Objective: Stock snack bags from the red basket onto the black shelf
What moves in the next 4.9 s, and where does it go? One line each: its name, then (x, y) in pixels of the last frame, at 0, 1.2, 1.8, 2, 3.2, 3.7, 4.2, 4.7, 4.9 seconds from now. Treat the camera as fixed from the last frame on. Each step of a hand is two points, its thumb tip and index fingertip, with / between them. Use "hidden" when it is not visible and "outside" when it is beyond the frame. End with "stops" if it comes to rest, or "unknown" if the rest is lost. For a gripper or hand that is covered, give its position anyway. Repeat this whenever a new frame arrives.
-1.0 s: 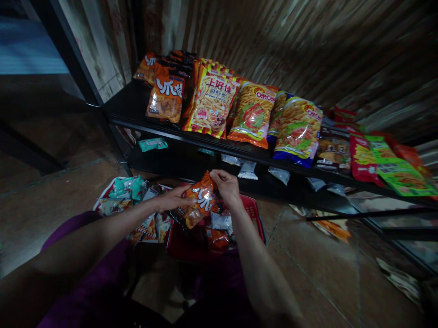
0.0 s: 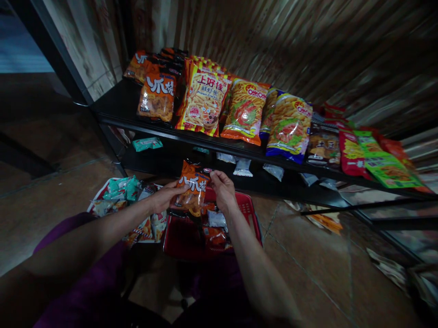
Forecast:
orange and black snack bag: (191, 190) (181, 179) (177, 176) (176, 175) (171, 177) (170, 177) (173, 182) (174, 195) (177, 203)
left hand: (190, 186)/(191, 185) (177, 171)/(183, 170) (173, 168)/(181, 168) (172, 168)/(181, 168) (163, 153)/(162, 153) (160, 153)/(163, 155) (169, 156)/(174, 163) (176, 171)/(185, 168) (181, 178)/(190, 172)
right hand: (211, 173)/(212, 173) (183, 195)/(188, 196) (191, 190)/(192, 188) (189, 193)/(189, 190) (185, 200)/(180, 190) (186, 201)/(178, 191) (177, 211)/(167, 199) (202, 182)/(201, 177) (199, 179)/(196, 178)

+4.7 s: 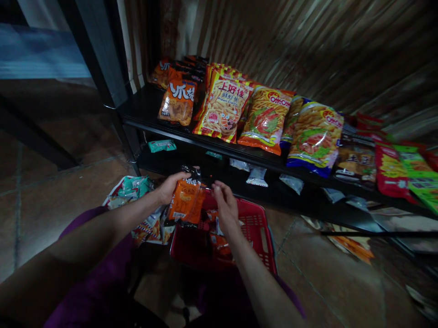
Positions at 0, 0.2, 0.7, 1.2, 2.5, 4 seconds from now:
orange and black snack bag: (187, 200) (189, 207) (197, 211) (200, 209) (202, 192) (199, 178)
left hand: (191, 176)/(200, 173) (195, 183)/(204, 177) (199, 193)/(199, 191) (199, 181)/(201, 184) (196, 174)/(202, 179) (191, 176)/(198, 179)
right hand: (216, 189)/(215, 183) (214, 186)/(210, 184) (219, 184)/(220, 187) (221, 183)/(222, 185) (215, 184)/(213, 186) (209, 195)/(211, 194)

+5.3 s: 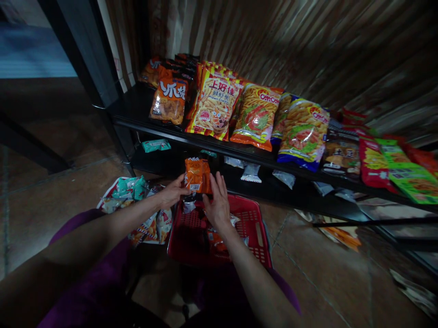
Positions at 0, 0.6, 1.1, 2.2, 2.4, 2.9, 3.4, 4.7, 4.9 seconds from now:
orange and black snack bag: (198, 176) (202, 180) (207, 202) (203, 185) (204, 185) (207, 185) (208, 183) (180, 181) (179, 183)
left hand: (194, 194)/(196, 175) (194, 200)/(196, 177) (192, 205)/(202, 190) (191, 203)/(199, 196) (193, 208)/(202, 201) (197, 216)/(206, 205) (188, 200)/(194, 190) (166, 163)/(168, 164) (167, 164)/(169, 164)
right hand: (206, 196)/(211, 174) (206, 188)/(212, 173) (226, 180)/(225, 180) (201, 190)/(206, 184) (202, 190)/(208, 185) (206, 191)/(211, 187) (210, 187)/(213, 186) (187, 202)/(189, 207) (176, 209)/(184, 213)

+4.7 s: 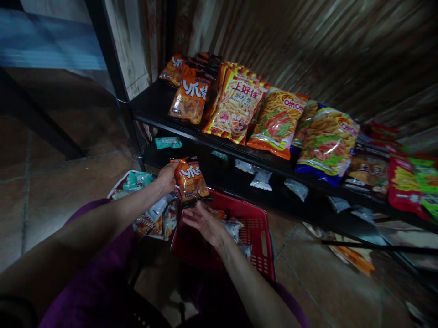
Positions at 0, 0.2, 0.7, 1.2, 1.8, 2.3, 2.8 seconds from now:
orange and black snack bag: (191, 180) (191, 183) (186, 191) (170, 191) (161, 104) (159, 56) (164, 55)
left hand: (179, 162)/(181, 162) (179, 163)/(182, 163) (177, 160)/(174, 164) (167, 140)/(166, 153) (143, 66)/(146, 74) (150, 69)/(143, 48) (160, 67)/(157, 54)
right hand: (198, 203)/(199, 208) (187, 208)/(193, 213) (176, 218)/(180, 223) (207, 201)/(206, 186) (165, 114)/(185, 103) (159, 67)/(177, 50) (159, 68)/(172, 52)

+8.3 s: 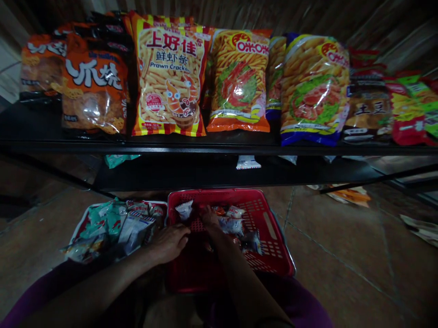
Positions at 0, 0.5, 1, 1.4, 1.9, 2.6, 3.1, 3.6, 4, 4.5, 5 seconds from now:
orange and black snack bag: (214, 215) (210, 222) (205, 221) (197, 220) (180, 225) (187, 220) (171, 212) (161, 231) (167, 267) (166, 246) (161, 246)
left hand: (186, 238)/(192, 235) (184, 234)/(190, 232) (175, 232)/(181, 227) (180, 230)/(180, 214) (176, 239)/(179, 222) (166, 235)/(173, 219) (147, 207)/(151, 199) (146, 211)/(152, 199) (165, 238)/(170, 226) (158, 218)/(159, 213) (155, 206)/(153, 202)
right hand: (200, 217)/(200, 213) (184, 227)/(187, 224) unknown

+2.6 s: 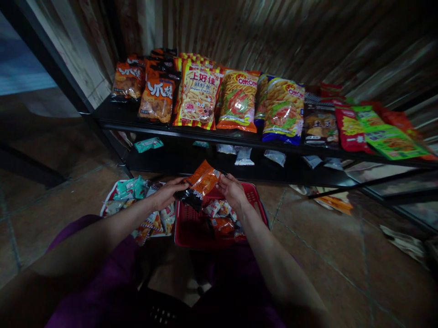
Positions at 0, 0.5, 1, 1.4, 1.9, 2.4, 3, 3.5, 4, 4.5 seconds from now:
orange and black snack bag: (201, 183) (190, 176) (184, 186) (187, 206) (187, 195) (184, 194) (195, 191) (190, 182) (182, 174) (183, 173)
left hand: (189, 185)/(192, 180) (177, 171)/(178, 168) (177, 172)/(179, 168) (189, 187)/(190, 184) (184, 177)/(183, 176) (184, 168)/(181, 169) (193, 180)/(193, 180) (188, 174)/(187, 173) (177, 169)/(177, 169) (176, 167)/(176, 168)
right hand: (219, 176)/(225, 177) (201, 197)/(206, 195) unknown

